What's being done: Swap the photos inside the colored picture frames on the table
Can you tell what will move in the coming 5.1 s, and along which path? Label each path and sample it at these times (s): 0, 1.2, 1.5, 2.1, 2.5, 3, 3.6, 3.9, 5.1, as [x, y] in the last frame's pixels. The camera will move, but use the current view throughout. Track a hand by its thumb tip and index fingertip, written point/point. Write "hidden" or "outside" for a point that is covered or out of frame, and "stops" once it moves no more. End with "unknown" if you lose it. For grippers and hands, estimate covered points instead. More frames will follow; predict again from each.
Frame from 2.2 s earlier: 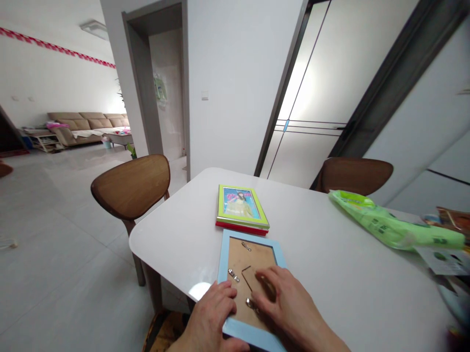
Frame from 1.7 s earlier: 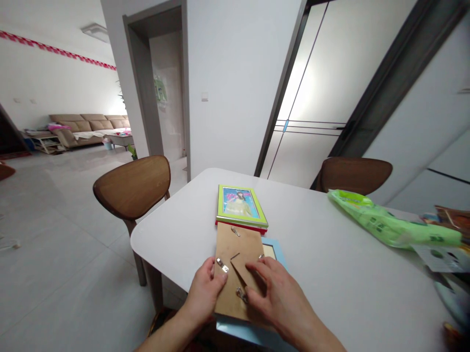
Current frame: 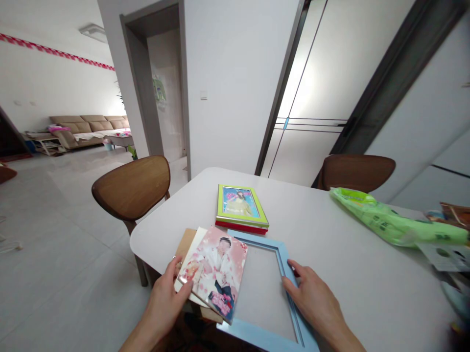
brown backing board with stand: [189, 264] [189, 264] [189, 264] [189, 264] [189, 264] [189, 264] [195, 266] [230, 277] [259, 281]
cream insert sheet with small picture: [197, 264] [233, 257] [267, 280] [265, 284] [262, 284] [260, 283] [261, 286] [261, 286] hidden
pink portrait photo: [217, 271] [215, 248] [264, 322] [272, 334] hidden hidden hidden hidden hidden
left hand: [190, 278]/[185, 257] [218, 263]/[226, 252] [233, 288]/[226, 259] [249, 331]/[254, 301] [250, 329]/[255, 304] [253, 321]/[252, 310] [172, 295]/[184, 271] [218, 315]/[219, 285] [254, 348]/[248, 315]
right hand: [288, 274]/[289, 261] [248, 262]/[239, 257] [281, 261]/[276, 252] [276, 264]/[269, 258] [269, 267]/[277, 266] [272, 283]/[271, 271] [188, 308]/[192, 278] [249, 321]/[239, 292] [282, 280]/[275, 274]

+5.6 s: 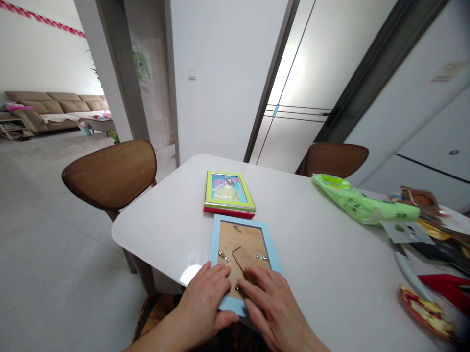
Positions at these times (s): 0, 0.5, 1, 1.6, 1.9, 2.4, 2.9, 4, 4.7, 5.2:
light blue picture frame: [245, 264] [245, 263] [244, 263] [244, 265] [244, 265] [243, 270] [293, 246] [314, 242] stops
brown backing board with stand: [244, 260] [244, 260] [244, 260] [244, 260] [244, 260] [243, 267] [290, 242] hidden hidden hidden
lime green picture frame: [228, 191] [228, 191] [228, 191] [228, 191] [228, 191] [228, 191] [228, 191] [227, 190] [248, 235] [230, 271]
left hand: [236, 323]/[233, 293] [236, 324]/[232, 294] [238, 328]/[231, 299] [238, 325]/[232, 295] [237, 325]/[233, 293] [250, 338]/[248, 293] [311, 293]/[301, 276] [227, 212]/[226, 210] [229, 273]/[232, 247] [260, 318]/[266, 307]
right hand: [251, 298]/[239, 281] [251, 305]/[237, 293] [226, 260]/[220, 259] [236, 232]/[235, 234] [237, 224]/[239, 229] [248, 223]/[248, 231] [289, 258]/[277, 245] [247, 212]/[245, 200] [272, 223]/[265, 208] [255, 258]/[253, 237]

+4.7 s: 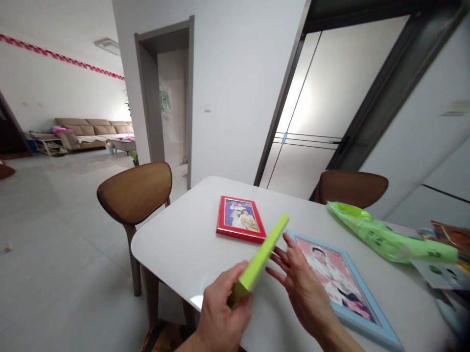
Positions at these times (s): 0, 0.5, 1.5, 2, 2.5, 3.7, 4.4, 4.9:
lime green picture frame: [263, 256] [244, 295] [259, 284] hidden hidden [243, 287] [248, 290] [257, 303]
brown backing board with stand: hidden [242, 291] [244, 278] [244, 278] [244, 278] [244, 278] [247, 287] [236, 274]
left hand: [245, 293]/[248, 267] [278, 351]/[283, 340] outside/[272, 339] unknown
right hand: [285, 247]/[278, 233] [270, 285]/[266, 262] [285, 283]/[276, 279] [284, 283]/[275, 280] [269, 305]/[262, 300] [233, 256]/[231, 256] [244, 283]/[244, 269] [247, 278]/[243, 263]

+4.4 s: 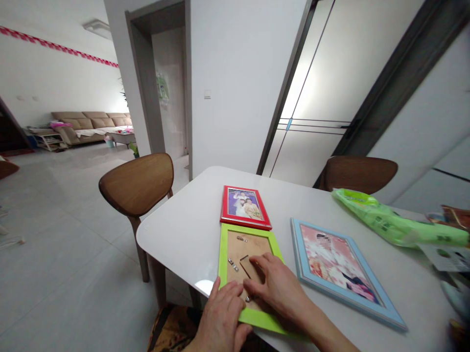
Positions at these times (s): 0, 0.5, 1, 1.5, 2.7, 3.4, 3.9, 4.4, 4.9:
lime green picture frame: [253, 277] [262, 290] [259, 278] [262, 282] [258, 275] stops
brown backing board with stand: [251, 274] [241, 262] [194, 258] stops
cream insert sheet with couple picture: hidden [269, 240] [259, 275] [261, 271] [195, 258] [240, 256] [263, 272] [259, 268] [256, 268]
left hand: [244, 326]/[251, 310] [234, 261]/[232, 252] [184, 252]/[180, 237] [285, 324]/[281, 276] [204, 286]/[210, 263] [229, 253]/[224, 236] [248, 310]/[249, 274] [249, 319]/[254, 280] [251, 314]/[254, 281]
right hand: [249, 270]/[248, 257] [252, 266]/[247, 251] [290, 281]/[288, 261] [289, 268]/[292, 243] [255, 260]/[256, 246] [261, 253]/[255, 242] [280, 259]/[264, 241] [276, 256]/[264, 243] [270, 252]/[270, 254]

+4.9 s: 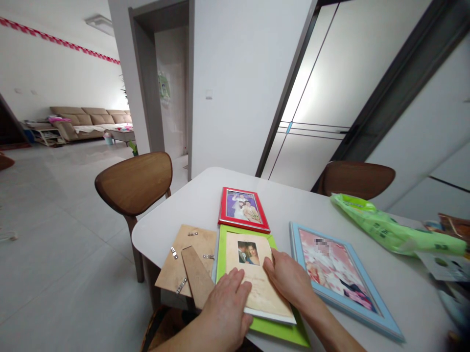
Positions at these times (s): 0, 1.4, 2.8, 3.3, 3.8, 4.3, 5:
brown backing board with stand: [189, 263] [189, 260] [255, 276] stops
left hand: [248, 321]/[252, 287] [176, 284]/[180, 263] [249, 332]/[242, 297] [244, 332]/[239, 303] [242, 334]/[237, 303] stops
right hand: [269, 257]/[268, 259] [194, 289]/[191, 265] [276, 271]/[270, 275] [259, 314]/[245, 307] [257, 306]/[249, 310] [230, 265]/[230, 275] [244, 236]/[244, 239]

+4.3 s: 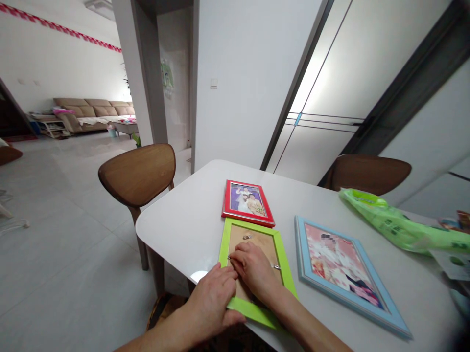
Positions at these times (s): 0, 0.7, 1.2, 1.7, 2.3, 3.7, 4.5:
lime green picture frame: [255, 270] [254, 272] [254, 273] [224, 268] [238, 257] [347, 263] [347, 263]
brown backing board with stand: [254, 267] [254, 267] [255, 270] [227, 266] [242, 253] hidden hidden
red picture frame with purple photo: [248, 200] [248, 200] [248, 200] [248, 200] [248, 200] [255, 203] [249, 279]
left hand: [244, 327]/[239, 296] [242, 325]/[238, 293] [257, 333]/[259, 302] [253, 320]/[265, 297] [247, 299]/[260, 272] [264, 221]/[264, 216] [223, 278]/[221, 247]
right hand: [232, 257]/[232, 267] [247, 229]/[247, 232] [283, 241]/[278, 244] [293, 267]/[288, 260] [263, 300]/[248, 307] [280, 238]/[273, 227] [229, 320]/[217, 306]

